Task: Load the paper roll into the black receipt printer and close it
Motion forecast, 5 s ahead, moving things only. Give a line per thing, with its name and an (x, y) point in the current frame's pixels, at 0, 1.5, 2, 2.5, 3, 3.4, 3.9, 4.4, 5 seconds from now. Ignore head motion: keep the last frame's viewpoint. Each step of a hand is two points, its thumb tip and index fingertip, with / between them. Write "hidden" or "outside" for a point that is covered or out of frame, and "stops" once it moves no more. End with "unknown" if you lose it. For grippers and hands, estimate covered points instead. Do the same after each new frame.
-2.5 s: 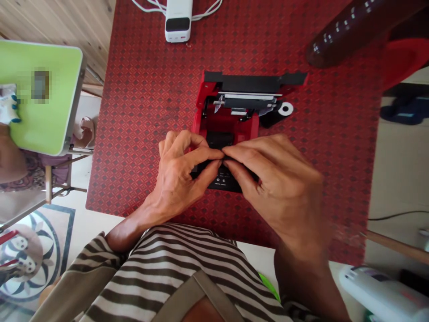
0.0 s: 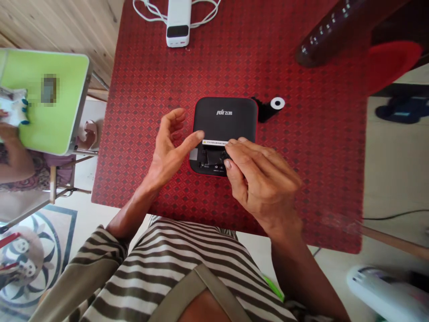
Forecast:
black paper roll with white end: hidden hidden hidden (218, 135) (218, 135) (215, 133) (222, 136) (337, 126) (257, 151)
left hand: (204, 133)/(187, 113) (197, 153)/(192, 127) (198, 149)/(192, 127) (196, 152)/(191, 130) (201, 174)/(185, 121) (215, 196)/(191, 125) (216, 196)/(190, 125) (216, 192)/(189, 126) (211, 191)/(188, 125)
right hand: (227, 163)/(217, 143) (256, 167)/(237, 154) (251, 171)/(237, 151) (252, 170)/(237, 152) (238, 147)/(224, 134) (215, 125)/(207, 132) (216, 138)/(212, 138) (319, 138)/(342, 116) (256, 155)/(258, 133)

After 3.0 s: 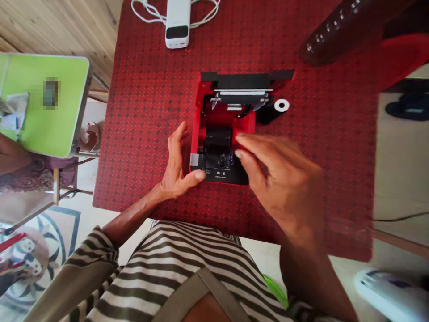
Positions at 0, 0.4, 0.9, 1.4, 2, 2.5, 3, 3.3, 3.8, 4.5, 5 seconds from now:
black paper roll with white end: (219, 140) (216, 136) (223, 139) (348, 134) (261, 157) stops
black paper roll with white end: (275, 110) (275, 110) (275, 110) (275, 110) (275, 110) (278, 108) (270, 126) (260, 151) (216, 134) (211, 133) (221, 137)
left hand: (202, 181)/(185, 124) (217, 202)/(192, 129) (217, 201)/(191, 129) (217, 197)/(190, 130) (212, 196)/(189, 130) (215, 196)/(189, 130) (222, 207)/(193, 127) (219, 179)/(225, 168) (216, 170)/(223, 158) (213, 152)/(224, 152) (220, 164)/(227, 162)
right hand: (240, 152)/(225, 139) (216, 128)/(209, 135) (217, 141)/(213, 142) (328, 145)/(353, 123) (259, 159)/(262, 136) (256, 115)/(270, 102) unknown

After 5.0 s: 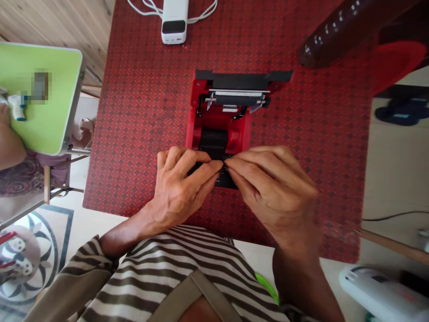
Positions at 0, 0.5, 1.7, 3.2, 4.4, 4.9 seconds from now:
black and red receipt printer: (220, 134) (220, 134) (222, 141) (222, 144) (220, 138) (220, 135)
left hand: (213, 167)/(221, 164) (212, 182)/(218, 171) (209, 183)/(219, 171) (186, 163)/(186, 135) (188, 160)/(185, 136) (189, 167)/(187, 136)
right hand: (230, 165)/(214, 165) (269, 92)/(276, 25) (247, 163)/(214, 148) (247, 182)/(252, 165) (246, 181)/(250, 167) (214, 141)/(202, 140)

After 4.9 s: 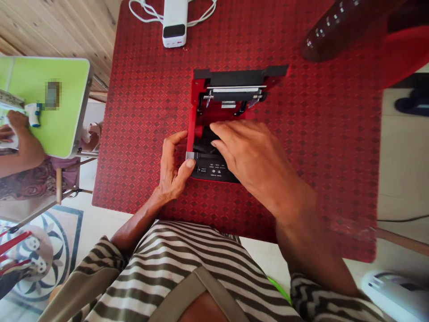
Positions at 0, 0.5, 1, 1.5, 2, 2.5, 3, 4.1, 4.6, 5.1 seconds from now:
black paper roll with white end: (257, 153) (257, 153) (257, 153) (257, 153) (257, 153) (257, 153) (258, 153) (214, 132) (210, 131) (208, 132)
black paper roll with white end: (212, 137) (211, 134) (213, 129) (312, 97) (261, 119) stops
left hand: (191, 163)/(189, 134) (190, 165)/(190, 133) (190, 163)/(190, 134) (189, 164)/(188, 133) (190, 164)/(190, 133) (189, 163)/(190, 133) (190, 164)/(190, 133) (208, 183)/(206, 168) (222, 178)/(220, 160) (222, 178)/(219, 157)
right hand: (216, 138)/(204, 137) (210, 132)/(204, 136) (210, 128)/(203, 130) (252, 122)/(261, 96) (251, 122)/(255, 112) (259, 131)/(262, 110) (249, 158)/(246, 149) (224, 138)/(216, 134) (222, 132)/(212, 138) (214, 134)/(211, 143)

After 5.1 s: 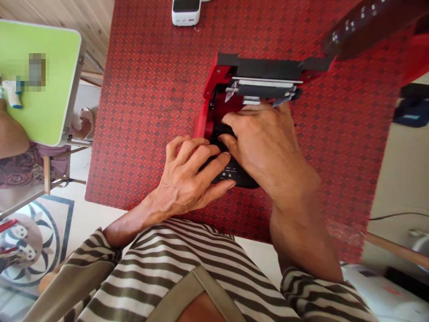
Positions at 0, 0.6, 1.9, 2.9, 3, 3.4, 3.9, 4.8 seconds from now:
black and red receipt printer: (232, 128) (232, 128) (232, 128) (232, 128) (232, 128) (232, 128) (235, 139) (236, 139)
left hand: (232, 181)/(230, 158) (224, 174)/(230, 157) (225, 183)/(224, 171) (217, 180)/(230, 173) (217, 179)/(228, 174) (210, 170)/(209, 134) (194, 142)/(192, 123) (196, 158)/(199, 138)
right hand: (223, 131)/(219, 141) (235, 163)/(216, 160) (285, 123)/(337, 27) (240, 172)/(227, 158) (240, 172)/(226, 158) (257, 176)/(264, 150) (258, 171)/(254, 148) (246, 183)/(248, 153)

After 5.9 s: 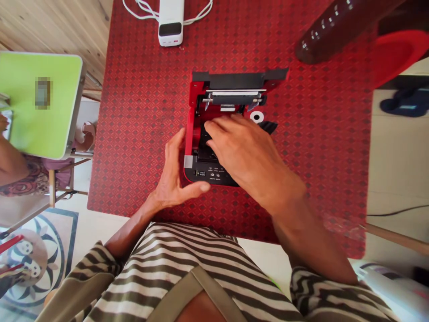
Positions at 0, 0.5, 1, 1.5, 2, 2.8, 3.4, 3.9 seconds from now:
black paper roll with white end: (211, 134) (212, 134) (213, 137) (302, 138) (256, 155) (254, 160) (254, 160) hidden
black paper roll with white end: (257, 119) (257, 119) (257, 119) (257, 119) (257, 119) (257, 121) (361, 104) (249, 163)
right hand: (212, 137)/(202, 139) (212, 132)/(201, 135) (210, 134)/(199, 134) (237, 146)/(236, 124) (250, 162)/(247, 148) (248, 128)/(246, 113) (304, 129)/(299, 106) (245, 169)/(234, 146)

